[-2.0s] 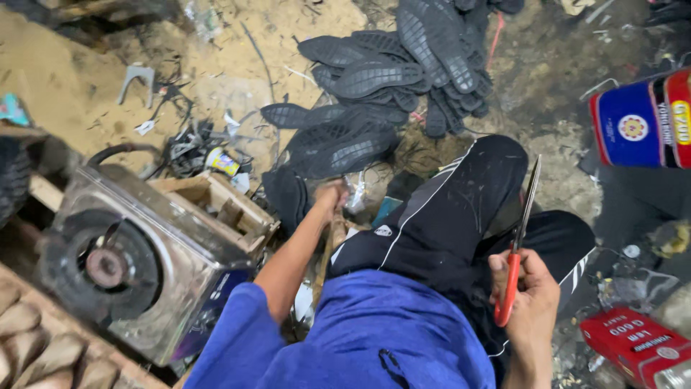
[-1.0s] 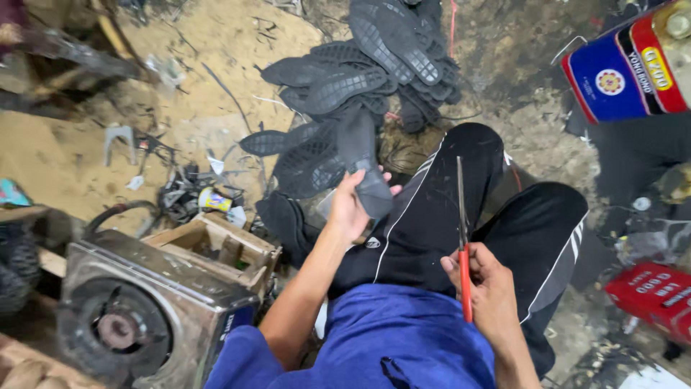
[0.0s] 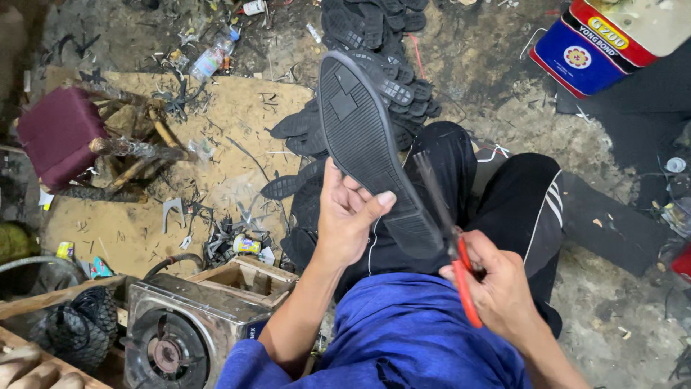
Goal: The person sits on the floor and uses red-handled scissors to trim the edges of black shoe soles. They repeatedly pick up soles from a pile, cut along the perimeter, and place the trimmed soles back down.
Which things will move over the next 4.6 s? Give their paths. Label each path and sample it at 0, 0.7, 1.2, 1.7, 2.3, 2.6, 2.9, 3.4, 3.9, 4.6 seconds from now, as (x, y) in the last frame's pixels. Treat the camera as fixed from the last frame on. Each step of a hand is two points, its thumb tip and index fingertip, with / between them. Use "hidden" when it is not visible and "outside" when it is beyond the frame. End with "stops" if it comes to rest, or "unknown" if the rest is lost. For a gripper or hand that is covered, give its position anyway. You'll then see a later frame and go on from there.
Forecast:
red-handled scissors: (453, 240) (457, 246) (448, 219) (450, 223) (450, 223) (450, 222) (451, 224) (451, 224) (457, 215) (451, 225)
black rubber shoe sole: (374, 153) (398, 190) (392, 194) (395, 197) (396, 200) (398, 202) (390, 200) (388, 202) (382, 200) (375, 205)
left hand: (390, 197)/(363, 148) (370, 166)/(367, 144) (377, 183)/(373, 160) (380, 186)/(379, 163) (384, 191)/(385, 166) (386, 192)/(388, 166) (379, 189)/(381, 164) (379, 193)/(380, 168) (372, 191)/(374, 165) (368, 196)/(376, 175)
right hand: (438, 267)/(452, 243) (441, 272)/(456, 257) (430, 260)/(462, 215) (428, 262)/(461, 224) (424, 263)/(465, 226) (426, 262)/(464, 222) (428, 266)/(465, 227) (428, 269)/(468, 229) (434, 259)/(470, 210) (431, 275)/(471, 228)

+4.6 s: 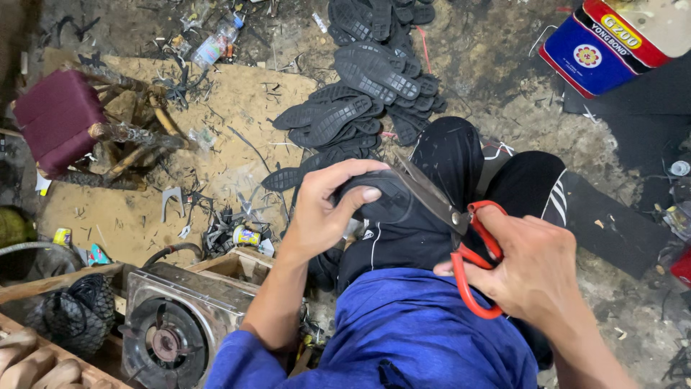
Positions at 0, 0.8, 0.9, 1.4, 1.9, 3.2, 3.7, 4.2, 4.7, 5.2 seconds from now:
red-handled scissors: (457, 221) (473, 216) (463, 218) (437, 217) (437, 224) (457, 222) (443, 227) stops
black rubber shoe sole: (380, 199) (357, 144) (355, 148) (354, 152) (349, 150) (354, 153) (350, 150) (346, 150) (353, 154) (353, 148)
left hand: (374, 190)/(382, 168) (380, 168)/(356, 126) (371, 165)/(350, 130) (377, 175)/(350, 139) (374, 175)/(346, 138) (348, 156)/(345, 130) (352, 158)/(338, 128) (361, 169)/(340, 128) (376, 179)/(351, 133) (368, 178)/(350, 133)
right hand: (435, 271)/(477, 225) (457, 252)/(473, 236) (442, 263)/(466, 221) (411, 260)/(454, 212) (410, 264)/(453, 228) (442, 247)/(460, 247) (433, 257)/(454, 246) (424, 270)/(451, 223) (414, 267)/(448, 222) (425, 267)/(449, 233)

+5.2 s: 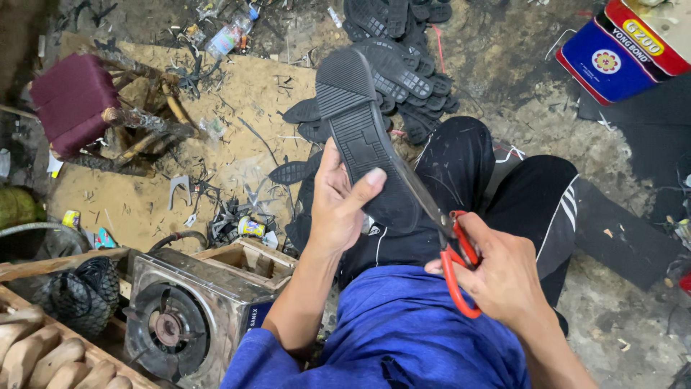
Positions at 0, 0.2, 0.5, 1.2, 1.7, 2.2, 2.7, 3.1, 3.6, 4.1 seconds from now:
red-handled scissors: (445, 226) (450, 227) (441, 227) (454, 219) (442, 208) (448, 224) (457, 227) (453, 236) (479, 213) (471, 216)
black rubber shoe sole: (364, 143) (360, 145) (373, 180) (378, 172) (403, 196) (382, 190) (378, 197) (373, 204) (361, 155) (395, 165)
left hand: (377, 173)/(362, 127) (364, 164)/(346, 119) (377, 176)/(345, 120) (364, 163)/(367, 141) (396, 195)/(400, 172) (380, 194)/(387, 166) (374, 204)/(385, 180) (371, 212)/(384, 184) (358, 155)/(350, 141) (393, 188)/(387, 143)
right hand: (429, 266)/(456, 233) (433, 261)/(457, 238) (423, 268)/(452, 220) (436, 252)/(463, 238) (418, 258)/(455, 200) (421, 272)/(465, 221) (443, 276)/(478, 225) (444, 287)/(474, 235) (462, 252)/(496, 227) (453, 257)/(472, 236)

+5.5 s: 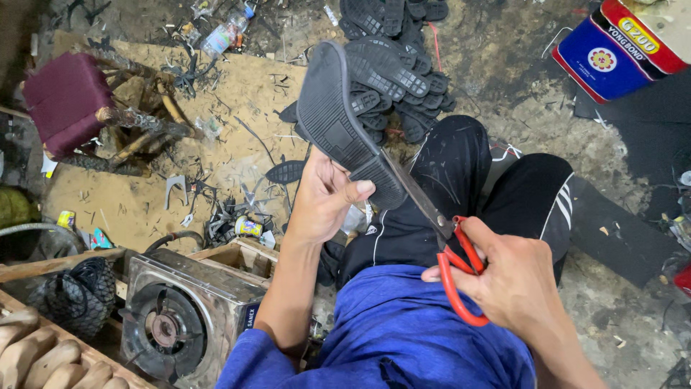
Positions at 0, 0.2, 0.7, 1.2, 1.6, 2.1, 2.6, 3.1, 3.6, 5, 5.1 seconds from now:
red-handled scissors: (444, 228) (465, 217) (473, 214) (504, 210) (502, 228) (489, 246) (479, 235) (483, 221) (464, 248) (492, 224) (481, 220)
black rubber shoe sole: (343, 128) (356, 138) (317, 180) (309, 241) (309, 241) (309, 241) (309, 241) (309, 241) hidden hidden hidden
black rubber shoe sole: hidden hidden hidden (350, 182) (350, 182) (350, 178) (368, 202) (386, 136) (355, 103) (415, 153) (414, 153)
left hand: (372, 187)/(355, 129) (369, 176)/(361, 123) (323, 188)/(327, 175) (346, 256)/(340, 247) (362, 179)/(370, 180) (354, 160)/(361, 171) (374, 206)/(378, 200) (402, 171)/(399, 148) (375, 155)/(357, 105) (417, 169)/(410, 143) (414, 166)/(406, 139)
right hand: (422, 273)/(459, 229) (446, 252)/(474, 238) (460, 245)/(474, 235) (488, 231)/(495, 236) (485, 247)/(489, 256) (469, 262)/(475, 271) (459, 256)/(465, 261) (465, 240)/(484, 235) (450, 278)/(470, 245) (462, 247)/(479, 248) (462, 253)/(480, 240)

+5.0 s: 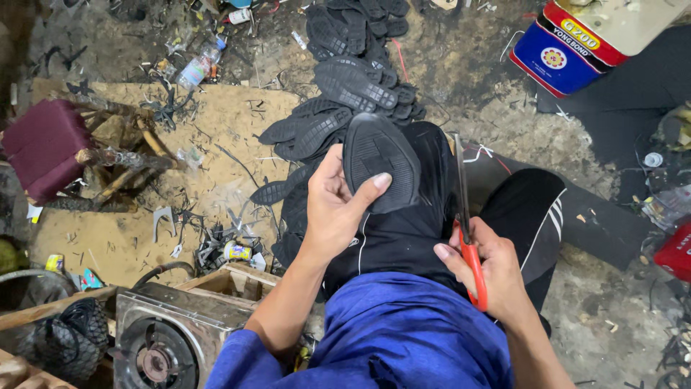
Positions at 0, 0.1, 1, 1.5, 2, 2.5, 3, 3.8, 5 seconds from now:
red-handled scissors: (465, 224) (455, 221) (438, 224) (437, 227) (438, 231) (437, 216) (452, 219) (454, 217) (456, 236)
black rubber shoe sole: (381, 164) (379, 164) (381, 182) (380, 184) (366, 172) (385, 196) (368, 194) (368, 188) (359, 201)
left hand: (385, 179)/(375, 155) (380, 177)/(371, 152) (378, 186)/(369, 150) (379, 189)/(370, 151) (361, 175)/(353, 146) (384, 195)/(382, 169) (368, 198)/(371, 164) (356, 176)/(366, 160) (354, 201)/(349, 186)
right hand: (440, 249)/(457, 248) (440, 255)/(457, 240) (411, 263)/(448, 219) (413, 266)/(448, 231) (421, 270)/(443, 231) (414, 259)/(450, 227) (431, 260)/(460, 223) (440, 253)/(458, 233) (449, 268)/(482, 255)

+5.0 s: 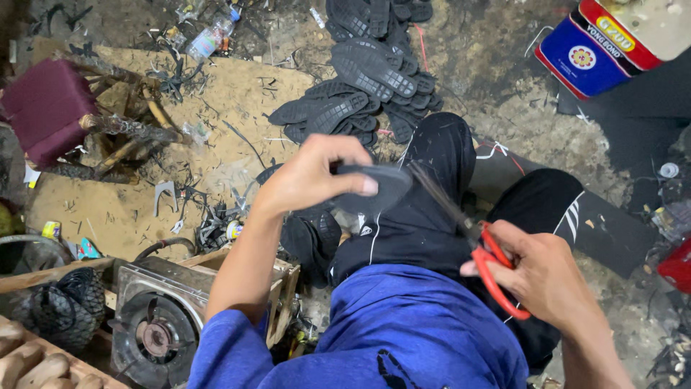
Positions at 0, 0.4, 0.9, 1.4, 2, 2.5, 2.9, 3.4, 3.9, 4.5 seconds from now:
red-handled scissors: (472, 232) (490, 220) (437, 222) (439, 221) (442, 219) (444, 211) (446, 223) (446, 218) (476, 208) (472, 232)
black rubber shoe sole: (376, 189) (360, 98) (356, 137) (359, 141) (368, 142) (381, 148) (372, 149) (381, 157) (420, 161) (398, 182)
left hand: (371, 189)/(367, 173) (363, 168)/(358, 114) (381, 168)/(357, 127) (386, 178)/(357, 132) (397, 191)/(375, 136) (403, 198)/(385, 138) (377, 173)/(374, 138) (389, 183)/(385, 146) (382, 203)/(408, 148) (396, 172)/(390, 129)
right hand: (463, 264)/(496, 253) (464, 247)/(478, 243) (414, 269)/(453, 215) (411, 265)/(449, 225) (418, 261)/(451, 226) (416, 255)/(454, 218) (431, 263)/(458, 245) (426, 259)/(454, 223) (434, 246)/(453, 233) (459, 251)/(462, 242)

